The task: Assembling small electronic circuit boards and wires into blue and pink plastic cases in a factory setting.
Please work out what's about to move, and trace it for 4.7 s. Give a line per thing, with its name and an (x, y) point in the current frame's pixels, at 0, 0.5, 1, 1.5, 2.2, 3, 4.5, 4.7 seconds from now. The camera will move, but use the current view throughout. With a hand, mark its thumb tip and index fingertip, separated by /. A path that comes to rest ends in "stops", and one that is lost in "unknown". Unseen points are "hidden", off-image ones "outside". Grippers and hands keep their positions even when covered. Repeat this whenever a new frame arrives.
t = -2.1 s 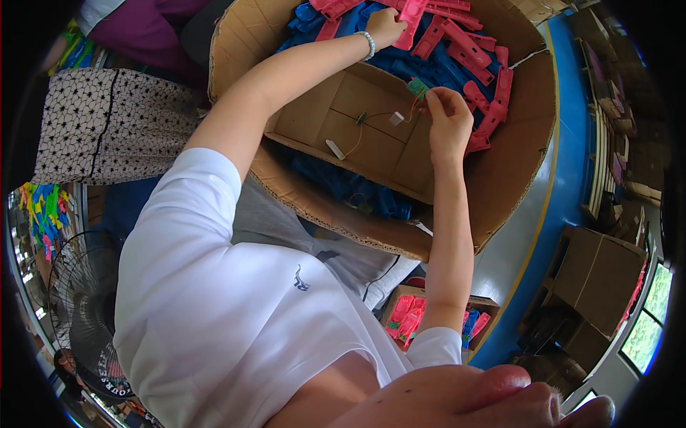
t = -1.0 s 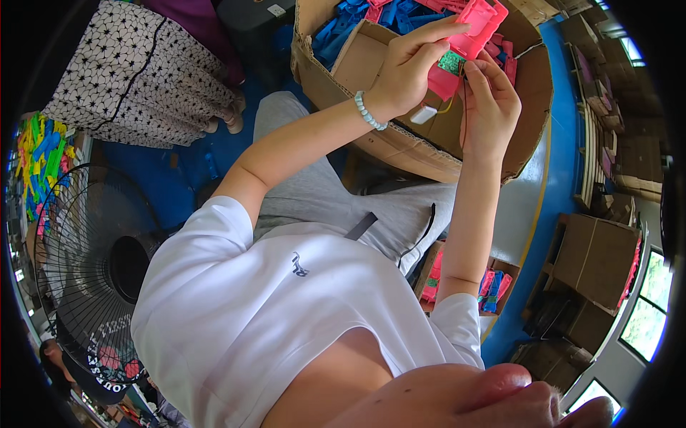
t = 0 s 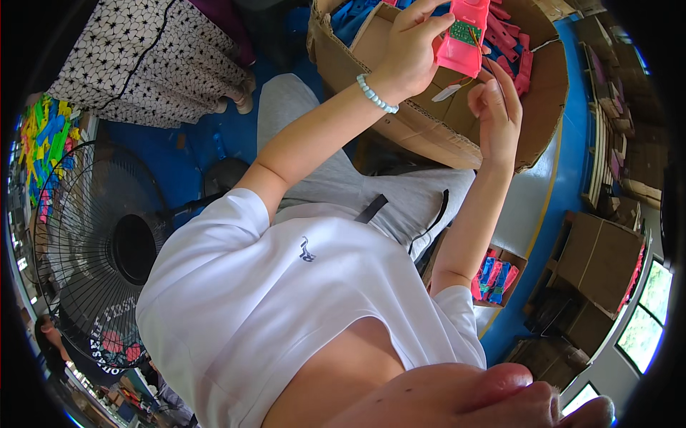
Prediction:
pink plastic case: (465, 32) (442, 42) (437, 81) (433, 84) (444, 97) (456, 112) (482, 225) (471, 228)
green circuit board with wires: (464, 33) (431, 58) (421, 111) (418, 115) (424, 128) (428, 136) (443, 223) (439, 230)
left hand: (458, 23)/(469, 3) (429, 27)/(438, 8) (438, 88)/(447, 55) (433, 94)/(446, 63) (443, 105)/(456, 72) (435, 84)/(470, 101) (455, 212)/(470, 201) (453, 216)/(463, 208)
right hand: (484, 77)/(482, 58) (485, 75)/(492, 66) (485, 66)/(492, 53) (472, 69)/(481, 57) (485, 74)/(493, 66) (473, 78)/(490, 56) (444, 219)/(468, 212) (460, 243)/(477, 236)

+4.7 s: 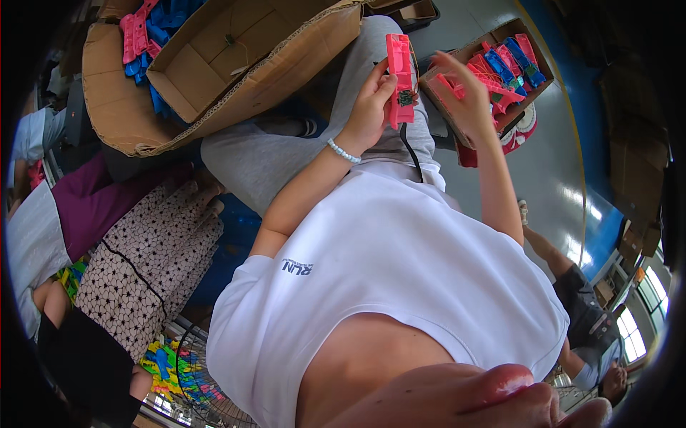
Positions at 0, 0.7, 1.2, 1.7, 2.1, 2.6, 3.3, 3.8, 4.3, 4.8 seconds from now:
pink plastic case: (400, 80) (419, 88) (456, 49) (477, 57) (470, 55) (470, 55) hidden hidden hidden hidden
green circuit board with wires: (406, 97) (420, 105) (488, 79) (504, 71) (498, 72) hidden hidden hidden hidden hidden
green circuit board with wires: (229, 40) (229, 40) (229, 40) (229, 40) (214, 42) outside outside outside outside outside
left hand: (396, 76)/(399, 56) (410, 80)/(421, 69) (413, 82)/(420, 65) (195, 93)/(215, 57) (221, 34)/(221, 24) outside outside outside outside outside
right hand: (439, 82)/(443, 58) (500, 102)/(506, 91) (471, 78)/(490, 56) (503, 75)/(508, 67) (506, 83)/(509, 80) outside outside outside outside outside

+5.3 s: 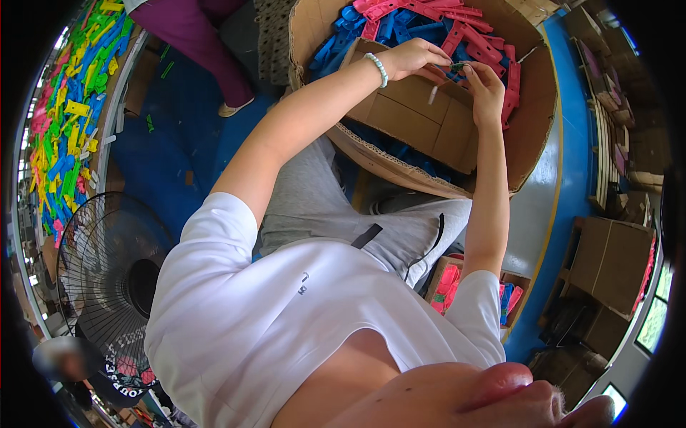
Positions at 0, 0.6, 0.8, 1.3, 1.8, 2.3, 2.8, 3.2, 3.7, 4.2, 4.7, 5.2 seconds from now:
green circuit board with wires: (458, 67) (452, 75) (459, 76) (459, 70) (448, 68) (450, 67) (452, 65) (455, 66) (456, 45) (446, 70) (430, 187) (427, 209)
pink plastic case: (370, 30) (392, 29) (399, 28) (417, 28) (463, 61) (462, 59) (465, 59) (468, 59) (458, 56) (440, 90) (417, 230) (413, 238)
left hand: (447, 57)/(452, 61) (375, 49)/(367, 37) (376, 44)/(369, 37) (418, 42)/(417, 32) (449, 47)/(458, 46) (451, 51)/(463, 41) (455, 56)/(465, 48) (454, 51)/(461, 45) (453, 28)/(459, 6) (450, 52)/(469, 28) (454, 177)/(467, 164) (451, 214)/(456, 193)
right hand: (467, 67)/(465, 62) (457, 80)/(456, 72) (461, 80)/(461, 72) (469, 75)/(465, 68) (459, 70)/(456, 63) (465, 70)/(466, 64) (465, 67)/(468, 64) (465, 65)/(469, 57) (461, 76)/(453, 65) (498, 102)/(506, 96) (509, 141)/(513, 138) (492, 162)/(494, 156)

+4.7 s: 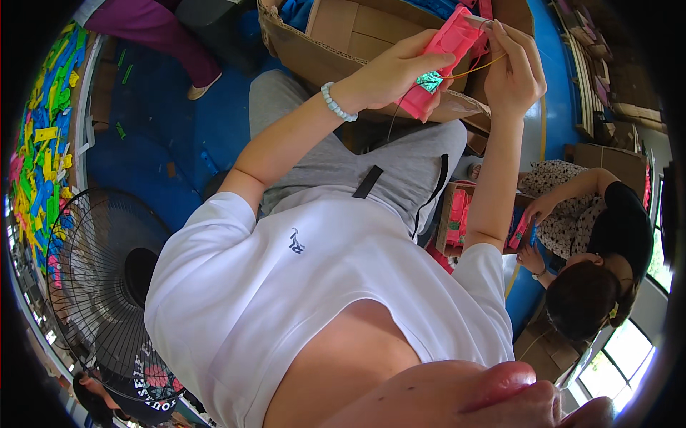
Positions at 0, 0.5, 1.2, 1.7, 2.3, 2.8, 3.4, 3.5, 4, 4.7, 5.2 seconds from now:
green circuit board with wires: (429, 81) (431, 107) (416, 139) (397, 128) hidden hidden (417, 183) (425, 184) (436, 190) (433, 193) (436, 201)
pink plastic case: (442, 62) (440, 87) (433, 114) (421, 103) (417, 98) (431, 104) (424, 161) (430, 163) (433, 172) (435, 178) (442, 187)
left hand: (452, 60)/(460, 54) (459, 100)/(456, 86) (416, 84)/(439, 131) (406, 101)/(412, 108) (416, 94)/(429, 76) (436, 107)/(443, 89) (442, 122)/(449, 126) (449, 126)/(456, 126) (461, 143)/(472, 133) (438, 71)/(444, 71) (435, 71)/(443, 66)
right hand: (493, 28)/(496, 23) (482, 53)/(483, 46) (446, 72)/(447, 61) (423, 104)/(425, 81) (414, 100)/(426, 80) (422, 105)/(429, 89) (421, 177)/(422, 163) (422, 189)/(432, 174) (425, 194)/(448, 182) (419, 190)/(442, 185) (422, 197)/(449, 195)

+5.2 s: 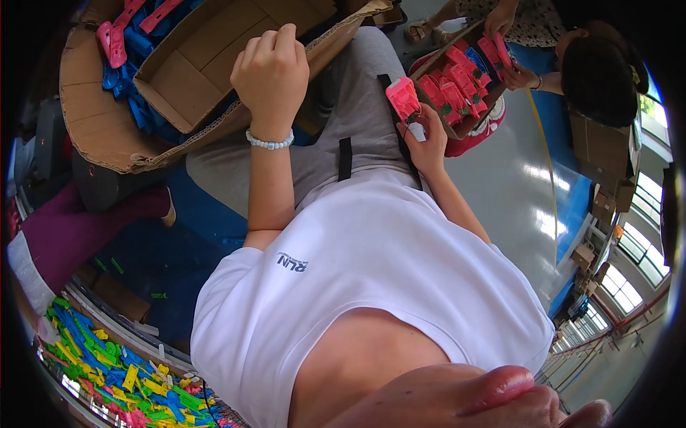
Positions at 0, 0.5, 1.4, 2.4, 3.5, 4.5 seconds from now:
green circuit board with wires: (413, 118) (406, 119) (421, 105) (473, 73) (454, 89) (485, 91)
pink plastic case: (405, 102) (403, 108) (443, 83) (467, 52) (440, 74) (475, 79)
right hand: (400, 125)/(418, 102) (396, 126)/(412, 105) (414, 112)/(427, 92) (469, 83)/(479, 71) (452, 101)/(458, 93) (486, 94)/(490, 86)

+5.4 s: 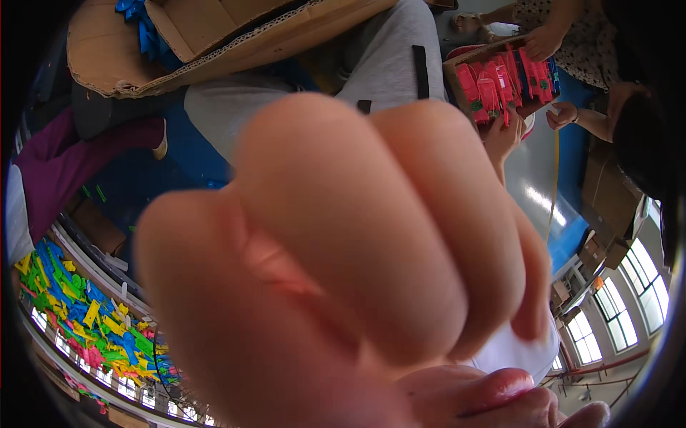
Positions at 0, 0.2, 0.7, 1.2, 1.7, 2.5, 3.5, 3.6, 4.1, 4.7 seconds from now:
left hand: (469, 268)/(449, 270) (376, 294)/(375, 290) (205, 370)/(237, 367) (124, 345)/(157, 354) outside outside outside unknown
right hand: (503, 115)/(509, 107) (490, 118)/(493, 108) (485, 116)/(490, 108) (474, 113)/(478, 103) (458, 97)/(459, 87) (450, 93)/(447, 88) (448, 96)/(446, 89) (448, 96)/(446, 89) (448, 95)/(445, 89) (444, 97)/(440, 90)

